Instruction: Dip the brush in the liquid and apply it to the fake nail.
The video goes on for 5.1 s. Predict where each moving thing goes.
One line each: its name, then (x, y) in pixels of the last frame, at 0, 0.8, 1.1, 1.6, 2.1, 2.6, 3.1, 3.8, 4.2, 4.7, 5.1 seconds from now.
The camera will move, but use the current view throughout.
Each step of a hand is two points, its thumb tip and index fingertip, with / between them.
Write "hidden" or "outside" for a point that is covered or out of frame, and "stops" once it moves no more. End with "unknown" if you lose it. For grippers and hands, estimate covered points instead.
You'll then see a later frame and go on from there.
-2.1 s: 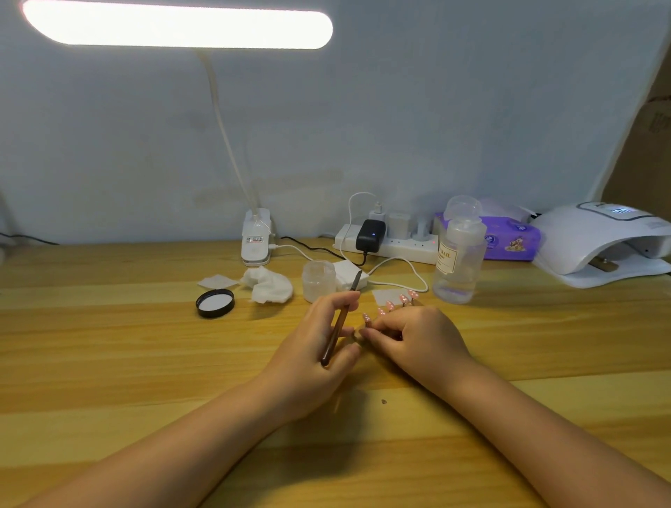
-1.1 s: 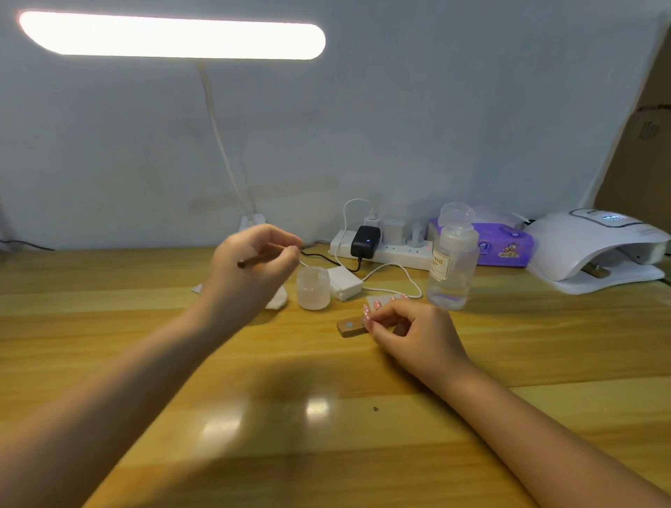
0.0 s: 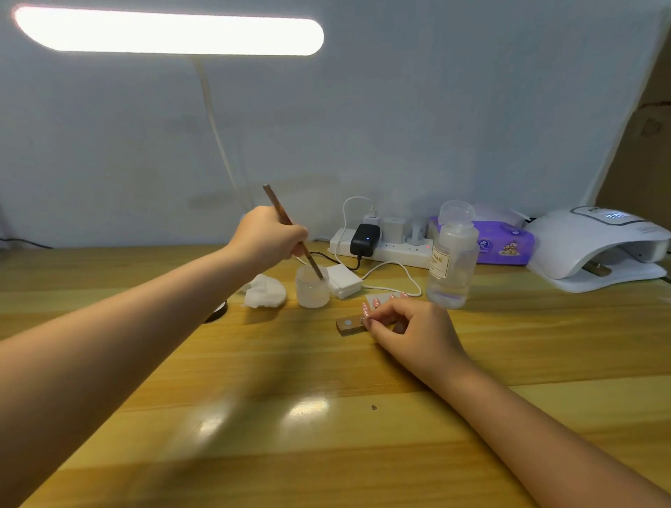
brown nail brush: (292, 231) (294, 295) (302, 334) (306, 344) (308, 341) (305, 339) (308, 341) (309, 331) (314, 340) (308, 346) (306, 348)
left hand: (302, 232)/(304, 241) (320, 283)/(317, 288) (332, 317)/(337, 309) (334, 325)/(343, 324) (334, 323)/(342, 320) (329, 321)/(340, 321) (335, 327)/(345, 319) (338, 321)/(340, 302) (339, 326)/(349, 309) (329, 327)/(346, 320) (329, 326)/(346, 322)
right hand: (367, 321)/(364, 323) (366, 317)/(364, 311) (367, 316)/(365, 311) (369, 315)/(368, 311) (368, 314)/(367, 309) (369, 315)/(365, 308) (367, 317)/(365, 311) (370, 312)/(367, 307) stops

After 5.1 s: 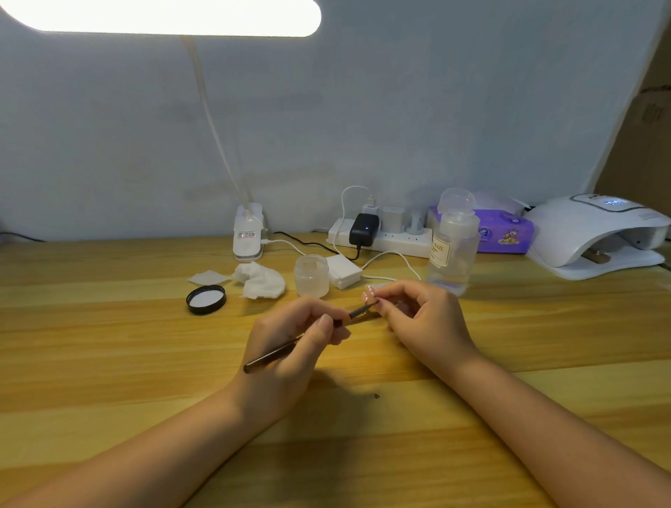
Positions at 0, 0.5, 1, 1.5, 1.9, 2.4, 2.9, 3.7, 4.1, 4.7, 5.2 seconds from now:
brown nail brush: (307, 337) (311, 327) (311, 339) (310, 338) (311, 337) (312, 332) (313, 331) (320, 334) (314, 328) (307, 327) (305, 323)
left hand: (330, 315)/(348, 311) (332, 312)/(345, 302) (335, 318)/(352, 311) (330, 316)/(348, 308) (333, 317)/(349, 311) (335, 313)/(349, 307) (335, 315)/(351, 305) (342, 320)/(354, 308) (334, 312)/(350, 304) (328, 309)/(344, 304) (329, 307)/(339, 297)

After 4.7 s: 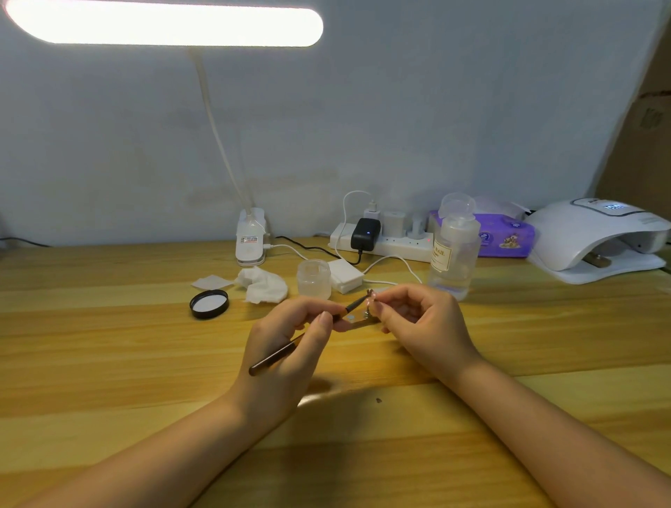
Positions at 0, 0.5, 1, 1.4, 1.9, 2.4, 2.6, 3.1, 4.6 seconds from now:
brown nail brush: (309, 332) (308, 327) (321, 341) (317, 348) (316, 326) (321, 333) (316, 333) (311, 328) (306, 332)
left hand: (330, 314)/(346, 308) (331, 312)/(341, 302) (342, 325)/(357, 315) (340, 330)/(355, 323) (341, 314)/(346, 296) (343, 317)/(356, 305) (335, 316)/(349, 306) (332, 311)/(346, 308) (331, 311)/(343, 302)

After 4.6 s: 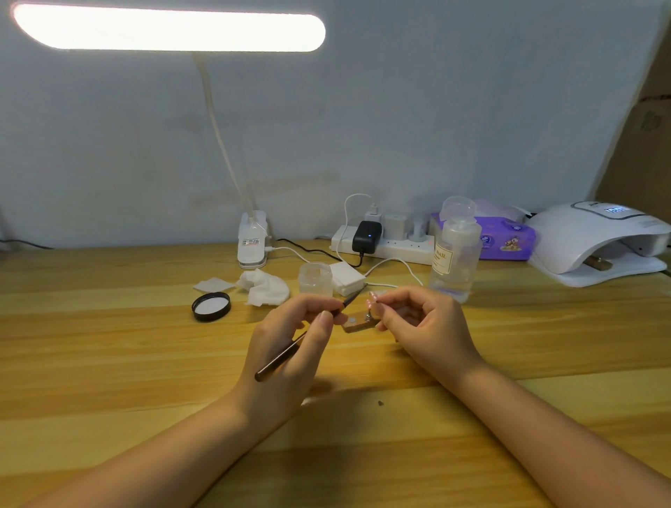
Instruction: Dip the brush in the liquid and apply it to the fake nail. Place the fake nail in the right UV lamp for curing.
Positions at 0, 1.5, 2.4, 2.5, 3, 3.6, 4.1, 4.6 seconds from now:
brown nail brush: (308, 335) (312, 333) (330, 325) (331, 325) (336, 333) (329, 335) (316, 325) (288, 288)
wooden holder strip with fake nails: (377, 320) (377, 320) (384, 322) (384, 322) (386, 326) (379, 331) (379, 328) (373, 291)
pink fake nail on metal peg: (372, 301) (375, 298) (362, 325) (362, 324) (364, 324) (351, 324) (342, 326) (334, 277)
left hand: (333, 314)/(344, 304) (335, 312)/(348, 304) (331, 340)/(352, 309) (331, 339)/(353, 309) (355, 345)/(361, 314) (345, 343)/(350, 311) (332, 335)/(339, 305) (321, 286)/(315, 264)
right hand: (375, 308)/(372, 299) (379, 304)/(377, 297) (357, 329)/(363, 336) (357, 330)/(362, 336) (423, 305)/(441, 319) (410, 326)/(418, 312) (410, 338)/(414, 322) (410, 305)/(419, 293)

